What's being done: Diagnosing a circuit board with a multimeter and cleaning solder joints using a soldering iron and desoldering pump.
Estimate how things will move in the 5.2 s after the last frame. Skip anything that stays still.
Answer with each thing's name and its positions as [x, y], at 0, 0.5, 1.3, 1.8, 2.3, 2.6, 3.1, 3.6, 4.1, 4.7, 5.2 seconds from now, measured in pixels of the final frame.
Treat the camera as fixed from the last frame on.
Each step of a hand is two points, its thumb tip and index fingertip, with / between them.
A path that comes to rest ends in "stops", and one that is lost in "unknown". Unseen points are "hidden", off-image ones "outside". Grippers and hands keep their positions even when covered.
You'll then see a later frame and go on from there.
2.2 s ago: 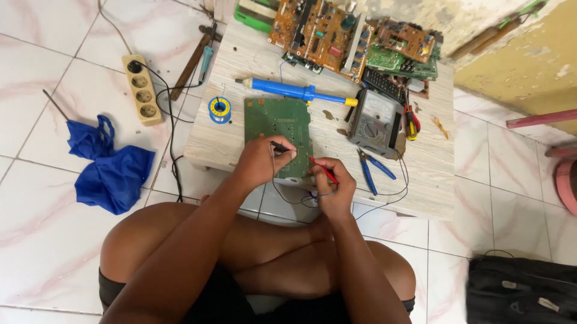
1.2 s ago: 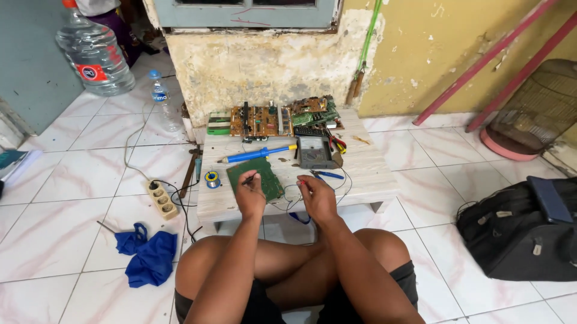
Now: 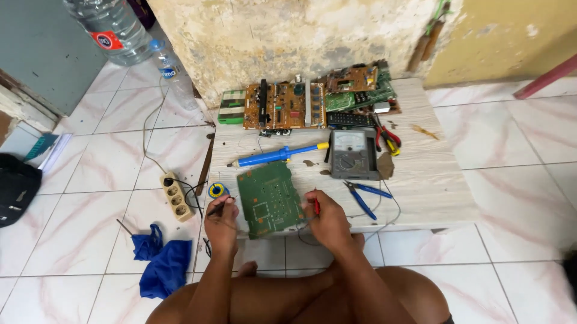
green circuit board: [270, 198] [269, 187] [281, 211] [275, 194] [277, 189] [277, 193] [282, 205] [268, 200] stops
black multimeter probe: [217, 209] [225, 183] [214, 214] [227, 204] [233, 191] [235, 199] [246, 214] [256, 209] [272, 217] stops
red multimeter probe: [316, 206] [309, 183] [322, 205] [318, 196] [328, 189] [327, 196] [331, 200] [297, 205] [286, 209] stops
left hand: [228, 199]/[229, 197] [229, 184]/[228, 180] [232, 206]/[239, 205] [239, 195]/[239, 192] [247, 185]/[247, 181] [251, 193]/[250, 189] [257, 211]/[258, 208] [265, 200]/[262, 197] [275, 205]/[272, 199] [276, 207]/[274, 205] [275, 206]/[274, 205]
right hand: [306, 205]/[306, 198] [300, 198]/[298, 185] [320, 203]/[323, 198] [314, 202]/[320, 191] [316, 196]/[324, 184] [316, 202]/[323, 190] [328, 197]/[327, 189] [304, 205]/[302, 204] [294, 213]/[295, 212] stops

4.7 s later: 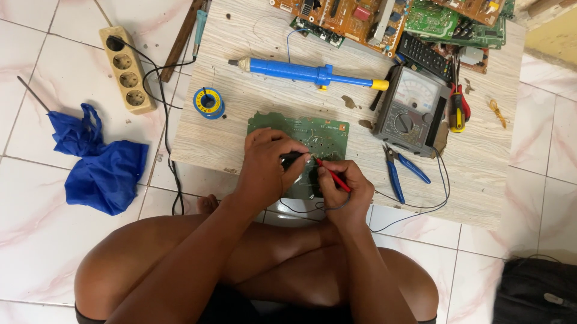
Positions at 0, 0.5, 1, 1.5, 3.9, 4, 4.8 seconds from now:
black multimeter probe: [291, 157] [289, 158] [287, 153] [302, 197] [464, 137] stops
red multimeter probe: [334, 176] [331, 174] [330, 172] [354, 193] [484, 156] stops
teal-handled soldering iron: [201, 18] [201, 18] [201, 18] hidden outside outside [404, 256]
blue and yellow solder spool: [208, 103] [208, 103] [208, 103] [208, 103] outside outside [258, 259]
left hand: [307, 153]/[304, 150] [306, 152]/[305, 150] [306, 151]/[306, 150] [334, 228]/[351, 230] outside outside [253, 251]/[270, 231]
right hand: [324, 169]/[325, 168] [323, 169]/[323, 166] [320, 167]/[318, 165] [337, 196]/[333, 181] [553, 163]/[552, 164] [526, 159]/[531, 155] [354, 274]/[364, 262]

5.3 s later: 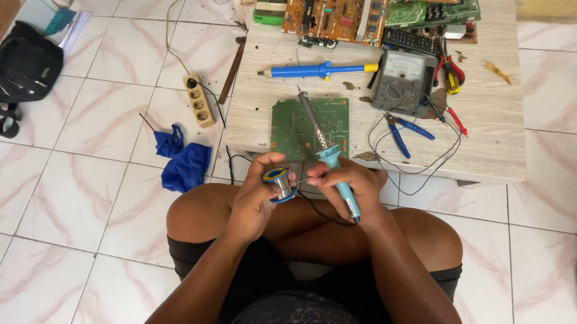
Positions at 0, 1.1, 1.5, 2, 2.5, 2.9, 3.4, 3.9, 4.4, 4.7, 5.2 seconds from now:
green circuit board: [308, 130] [308, 130] [303, 134] [293, 127] [292, 126] [292, 126] [292, 126] [304, 118] [296, 114] [294, 116] [289, 120]
teal-handled soldering iron: [329, 156] [319, 150] [354, 127] [328, 133] [318, 150] [316, 154] [341, 140] [388, 119] [346, 119] [356, 118] [348, 133]
blue and yellow solder spool: [279, 184] [263, 173] [251, 140] [243, 131] [281, 166] [279, 168] [266, 156] [259, 103] [257, 90] [251, 95] [250, 111]
left hand: [279, 190]/[281, 156] [284, 184]/[273, 161] [267, 136]/[258, 126] [260, 124]/[251, 116] [299, 166]/[296, 153] [297, 171]/[292, 155] [287, 162]/[282, 146] [282, 116]/[277, 105] [278, 109]/[273, 98] [274, 113]/[271, 104] [272, 121]/[273, 111]
right hand: [316, 182]/[325, 183] [313, 179]/[316, 172] [339, 148]/[348, 147] [317, 154]/[325, 153] [303, 180]/[316, 175] [306, 179]/[315, 177] [340, 166]/[338, 164] [401, 129]/[402, 118] [362, 127]/[353, 119] [373, 124]/[364, 117] [370, 133]/[357, 127]

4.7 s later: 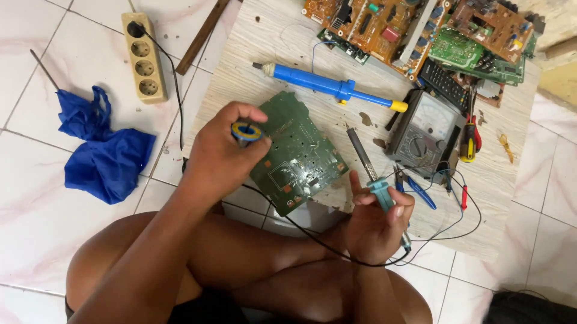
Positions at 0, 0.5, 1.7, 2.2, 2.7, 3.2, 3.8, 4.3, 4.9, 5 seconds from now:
green circuit board: [293, 153] [281, 151] [273, 146] stops
teal-handled soldering iron: [379, 187] [357, 193] [349, 188] [367, 221] [355, 218] [344, 217] stops
blue and yellow solder spool: [245, 133] [244, 150] [249, 153] [263, 171] stops
left hand: [266, 145]/[264, 127] [260, 157]/[263, 136] [261, 166]/[259, 150] [265, 184]/[265, 167] [266, 186]/[266, 169] [267, 186]/[267, 169] [267, 181]/[267, 169] stops
right hand: [401, 208]/[391, 192] [388, 208]/[372, 191] [360, 204]/[363, 195] [374, 229]/[385, 227] [364, 228]/[371, 219] [352, 227]/[359, 221] [355, 223]/[362, 216] stops

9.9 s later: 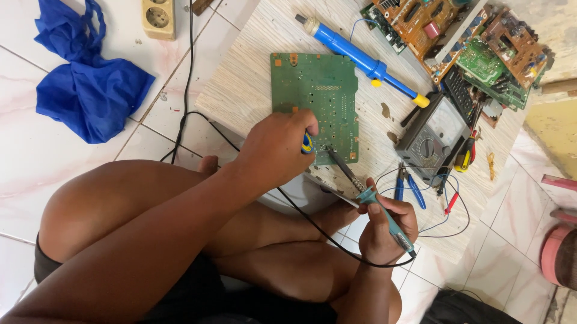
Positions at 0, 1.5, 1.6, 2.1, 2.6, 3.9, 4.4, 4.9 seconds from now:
teal-handled soldering iron: [368, 196] [366, 197] [365, 198] [365, 197] [370, 198] [366, 196] [380, 200] [398, 193]
blue and yellow solder spool: [307, 143] [310, 148] [309, 148] [308, 144] [308, 145] [310, 145] [310, 143] [242, 43]
left hand: [305, 154]/[308, 133] [306, 157]/[310, 136] [307, 156]/[310, 136] [308, 155]/[310, 132] [307, 154]/[309, 133] [308, 154]/[311, 133] [308, 155]/[310, 132] [271, 44]/[247, 19]
right hand: [375, 206]/[381, 205] [373, 207]/[379, 206] [373, 207]/[379, 206] [374, 207]/[379, 206] [378, 207]/[385, 208] [374, 207]/[380, 207] [391, 211]/[396, 211] [415, 215]/[417, 207]

